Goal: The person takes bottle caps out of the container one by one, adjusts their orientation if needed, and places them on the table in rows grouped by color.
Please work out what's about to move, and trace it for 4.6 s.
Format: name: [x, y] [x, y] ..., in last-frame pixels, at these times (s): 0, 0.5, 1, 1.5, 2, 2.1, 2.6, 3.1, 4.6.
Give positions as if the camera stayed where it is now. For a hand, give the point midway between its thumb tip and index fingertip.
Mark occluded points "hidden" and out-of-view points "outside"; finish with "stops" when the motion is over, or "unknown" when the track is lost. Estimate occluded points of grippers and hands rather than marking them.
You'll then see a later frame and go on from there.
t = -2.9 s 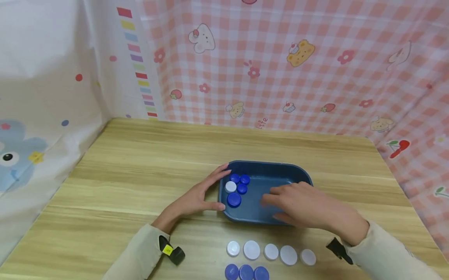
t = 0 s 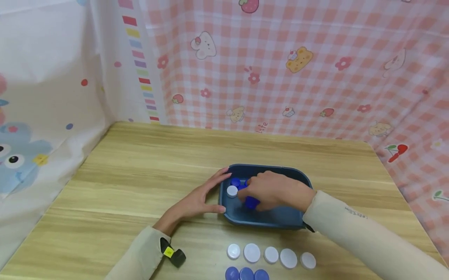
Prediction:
large blue bottle cap: [251, 203] [272, 209] [285, 240] [284, 272] [282, 279] [282, 279] [280, 279] [279, 279] [279, 276]
right hand: [247, 204] [267, 210] [277, 239] [275, 272] outside outside outside [269, 278] [258, 195]

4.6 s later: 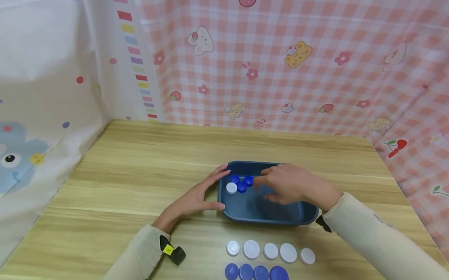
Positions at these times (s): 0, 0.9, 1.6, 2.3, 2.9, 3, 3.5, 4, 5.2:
small blue bottle cap: [248, 180] [249, 182] [255, 186] [261, 185] [275, 193] [278, 195] [290, 211] [302, 233] [300, 278]
right hand: [257, 193] [247, 183] [251, 189] [256, 188] [269, 196] [272, 198] [284, 214] [296, 236] [288, 278]

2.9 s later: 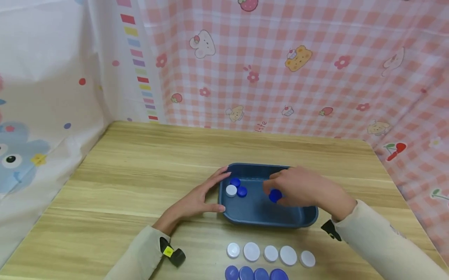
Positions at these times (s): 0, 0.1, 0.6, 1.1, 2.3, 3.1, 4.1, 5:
small blue bottle cap: [275, 195] [278, 197] [290, 213] [302, 235] [300, 279] [297, 279] stops
right hand: [269, 198] [272, 200] [284, 216] [296, 238] outside outside [284, 228] [254, 193]

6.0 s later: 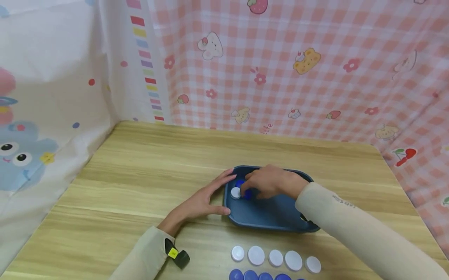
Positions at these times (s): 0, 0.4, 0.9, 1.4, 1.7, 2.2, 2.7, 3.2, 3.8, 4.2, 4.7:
small blue bottle cap: [248, 194] [250, 194] [254, 194] [256, 194] [259, 194] [275, 201] [297, 224] [316, 256] [323, 278] outside outside
right hand: [247, 196] [247, 197] [250, 195] [252, 195] [254, 194] [270, 202] [293, 225] [307, 258] [310, 278] outside outside

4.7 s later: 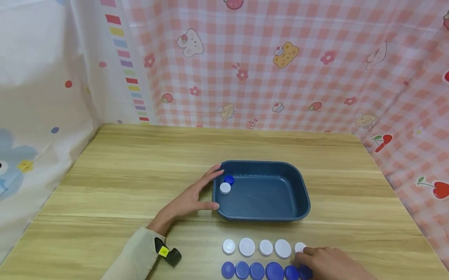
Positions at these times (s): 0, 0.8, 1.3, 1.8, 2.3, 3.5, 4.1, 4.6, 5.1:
white bottle cap: [225, 187] [225, 187] [225, 187] [225, 187] [225, 187] [227, 189] [235, 193] [237, 188] [256, 192]
right hand: [292, 274] [293, 264] [272, 228] [258, 201] [240, 194] [228, 190] [232, 195] [234, 190] [251, 195]

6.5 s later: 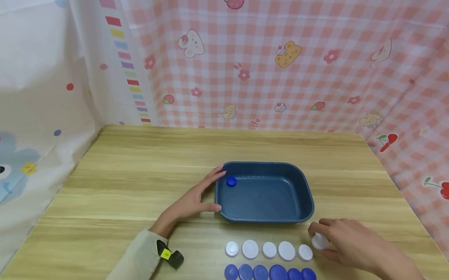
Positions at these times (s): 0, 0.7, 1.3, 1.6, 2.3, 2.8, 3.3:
white bottle cap: [320, 241] [320, 251] [318, 252] stops
right hand: [310, 244] [307, 249] [306, 252] [308, 250] [295, 218] [282, 200] [263, 190]

